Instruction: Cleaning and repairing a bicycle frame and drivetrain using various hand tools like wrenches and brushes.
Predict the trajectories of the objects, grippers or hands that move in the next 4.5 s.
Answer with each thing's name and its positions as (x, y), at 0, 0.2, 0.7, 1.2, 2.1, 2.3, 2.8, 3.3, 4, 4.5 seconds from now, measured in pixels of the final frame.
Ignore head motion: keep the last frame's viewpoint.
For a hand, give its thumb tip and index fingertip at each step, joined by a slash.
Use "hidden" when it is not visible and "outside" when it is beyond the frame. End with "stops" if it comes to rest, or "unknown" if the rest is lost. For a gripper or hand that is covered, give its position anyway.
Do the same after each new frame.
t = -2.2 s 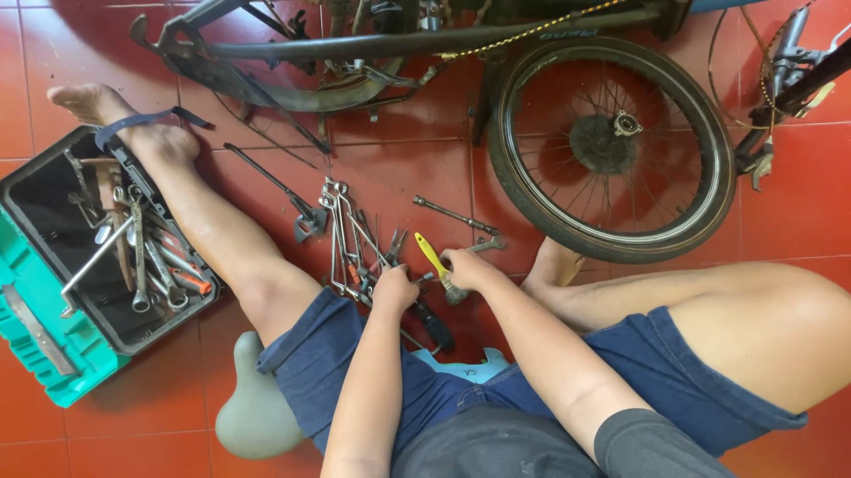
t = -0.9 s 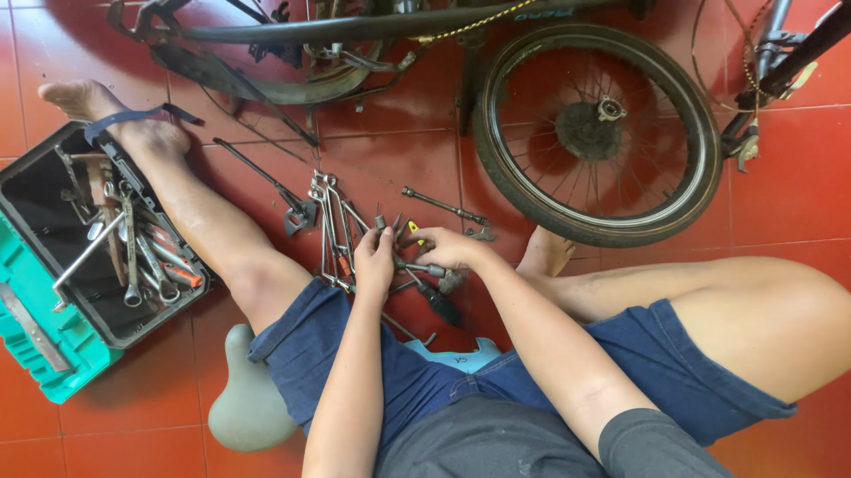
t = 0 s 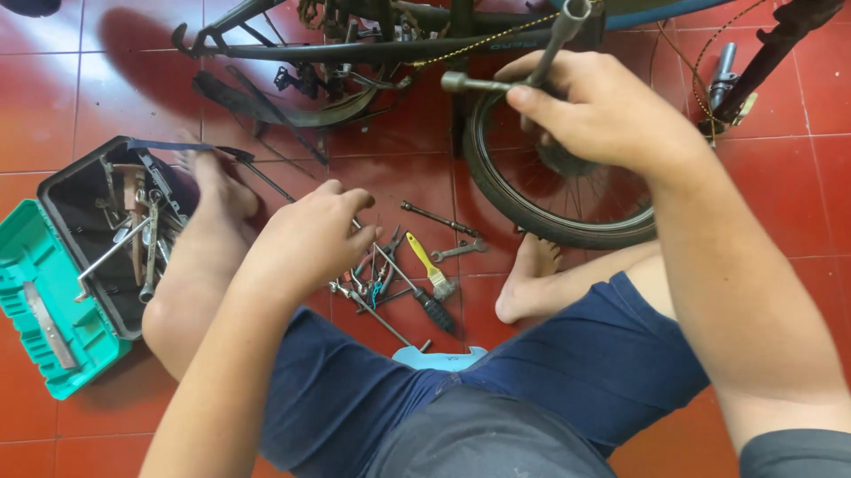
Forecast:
Y-shaped socket wrench: (535, 88) (551, 81) (549, 20) (468, 77) (432, 100) (428, 124) (398, 248) (419, 270) stops
yellow-handled brush: (429, 266) (429, 266) (429, 266) (429, 266) (429, 266) (429, 266) (429, 266) (429, 266) (429, 266) (421, 245)
left hand: (375, 228)/(365, 206) (370, 208)/(352, 193) (397, 177)/(398, 175) (447, 212)/(445, 212) (413, 207)/(416, 169) (421, 222)/(418, 210) (379, 261)/(379, 261) (395, 265)/(386, 262) (363, 290)/(358, 295) (413, 257)/(411, 258)
right hand: (516, 95)/(498, 85) (530, 89)/(520, 76) (534, 40)/(524, 20) (473, 98)/(468, 98) (436, 133)/(432, 134) (431, 152)/(438, 144) (396, 264)/(405, 270) (454, 270)/(456, 257) (454, 269)/(458, 270) (429, 272)/(439, 255)

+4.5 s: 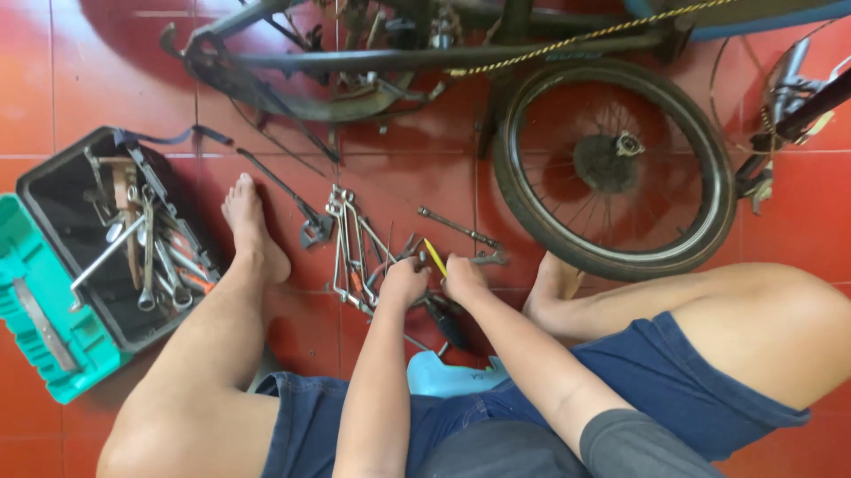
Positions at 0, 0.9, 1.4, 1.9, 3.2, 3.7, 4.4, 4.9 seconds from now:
yellow-handled brush: (439, 264) outside outside outside outside outside outside outside
bicycle crank with red and grey pedal: hidden outside outside outside outside outside outside (710, 93)
left hand: (428, 269)/(424, 267) (419, 4)/outside (399, 54)/outside (434, 35)/outside outside (762, 20)/outside (714, 66)/(761, 5) (607, 169)/(624, 99)
right hand: (442, 281)/(454, 261) outside outside outside outside outside outside (690, 122)/(693, 124)

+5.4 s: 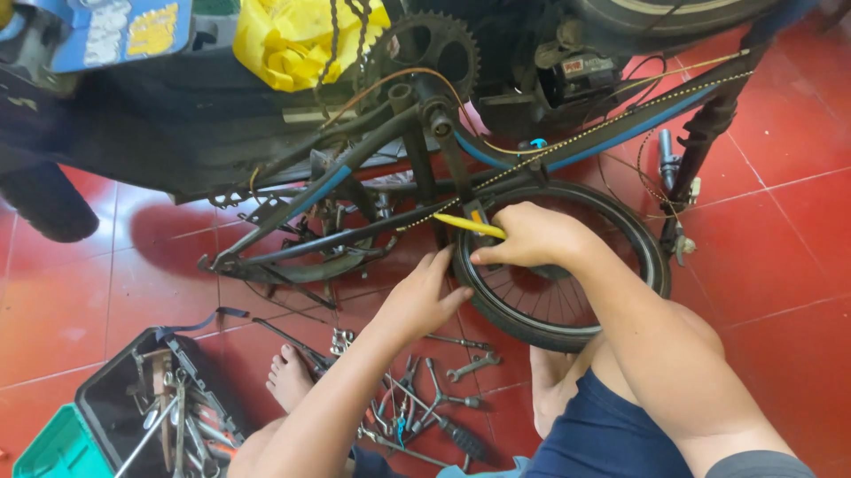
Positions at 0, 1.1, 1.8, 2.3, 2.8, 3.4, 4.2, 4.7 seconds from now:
yellow-handled brush: (485, 230) (482, 170) (477, 181) (482, 209) (475, 171) (407, 161) (416, 172) (410, 178)
left hand: (469, 293)/(455, 246) (500, 272)/(500, 216) (484, 268)/(492, 228) (481, 273)/(492, 230) (467, 267)/(491, 229) (399, 234)/(386, 192) (378, 266)/(378, 223) (384, 275)/(379, 227)
right hand: (467, 260)/(503, 250) (466, 159)/(455, 137) (458, 167)/(450, 152) (483, 213)/(475, 209) (457, 157)/(448, 142) (395, 151)/(388, 129) (383, 172)/(388, 171) (386, 178)/(390, 196)

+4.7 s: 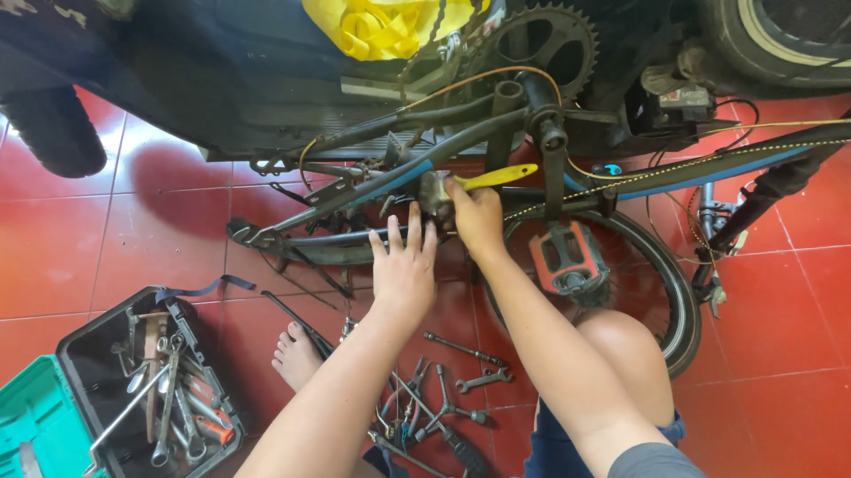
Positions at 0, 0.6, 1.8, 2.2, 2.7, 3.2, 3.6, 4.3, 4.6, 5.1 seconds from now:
yellow-handled brush: (476, 182) (470, 174) (408, 205) (372, 222) (428, 258) (443, 249) (488, 275) (689, 272) (709, 214) (624, 235)
left hand: (426, 279)/(429, 227) (424, 277)/(431, 223) (351, 257)/(341, 229) (331, 267)/(321, 239) (339, 264)/(328, 243) (339, 254)/(335, 241) (353, 290)/(345, 274) (486, 412)/(466, 363) (536, 332)/(517, 281) (590, 248)/(562, 251)
right hand: (450, 177)/(449, 197) (439, 179)/(446, 188) (399, 219)/(419, 219) (357, 234)/(370, 222) (412, 262)/(419, 250) (430, 256)/(440, 244) (475, 292)/(489, 280) (644, 304)/(630, 281) (650, 239)/(654, 217) (605, 248)/(606, 235)

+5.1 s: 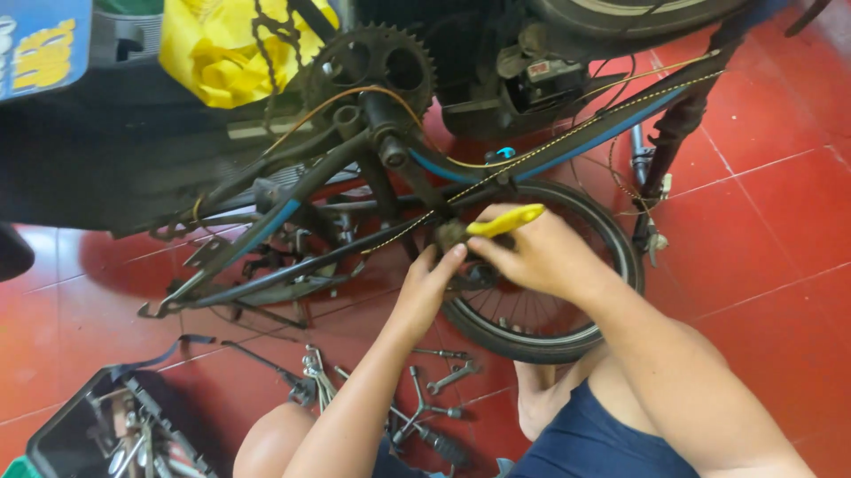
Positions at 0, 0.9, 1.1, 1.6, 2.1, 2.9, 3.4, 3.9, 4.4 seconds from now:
yellow-handled brush: (488, 227) (499, 226) (490, 224) (444, 235) (469, 201) (594, 108) (571, 93) (501, 77) (473, 149)
bicycle crank with red and grey pedal: (459, 259) (460, 250) (455, 254) (453, 257) (467, 257) (560, 171) (576, 136) (571, 79) (585, 61)
left hand: (467, 244)/(459, 247) (459, 266)/(445, 254) (454, 267)/(442, 259) (458, 267)/(441, 256) (467, 280)/(425, 224) (535, 271)/(554, 217) (438, 326)/(424, 298) (421, 314)/(407, 282) (369, 282)/(368, 262)
right hand: (472, 243)/(473, 230) (484, 245)/(478, 226) (474, 248)/(469, 231) (449, 231)/(437, 220) (443, 212)/(438, 204) (545, 125)/(547, 138) (528, 119)/(530, 117) (509, 81)/(483, 85) (466, 171)/(462, 173)

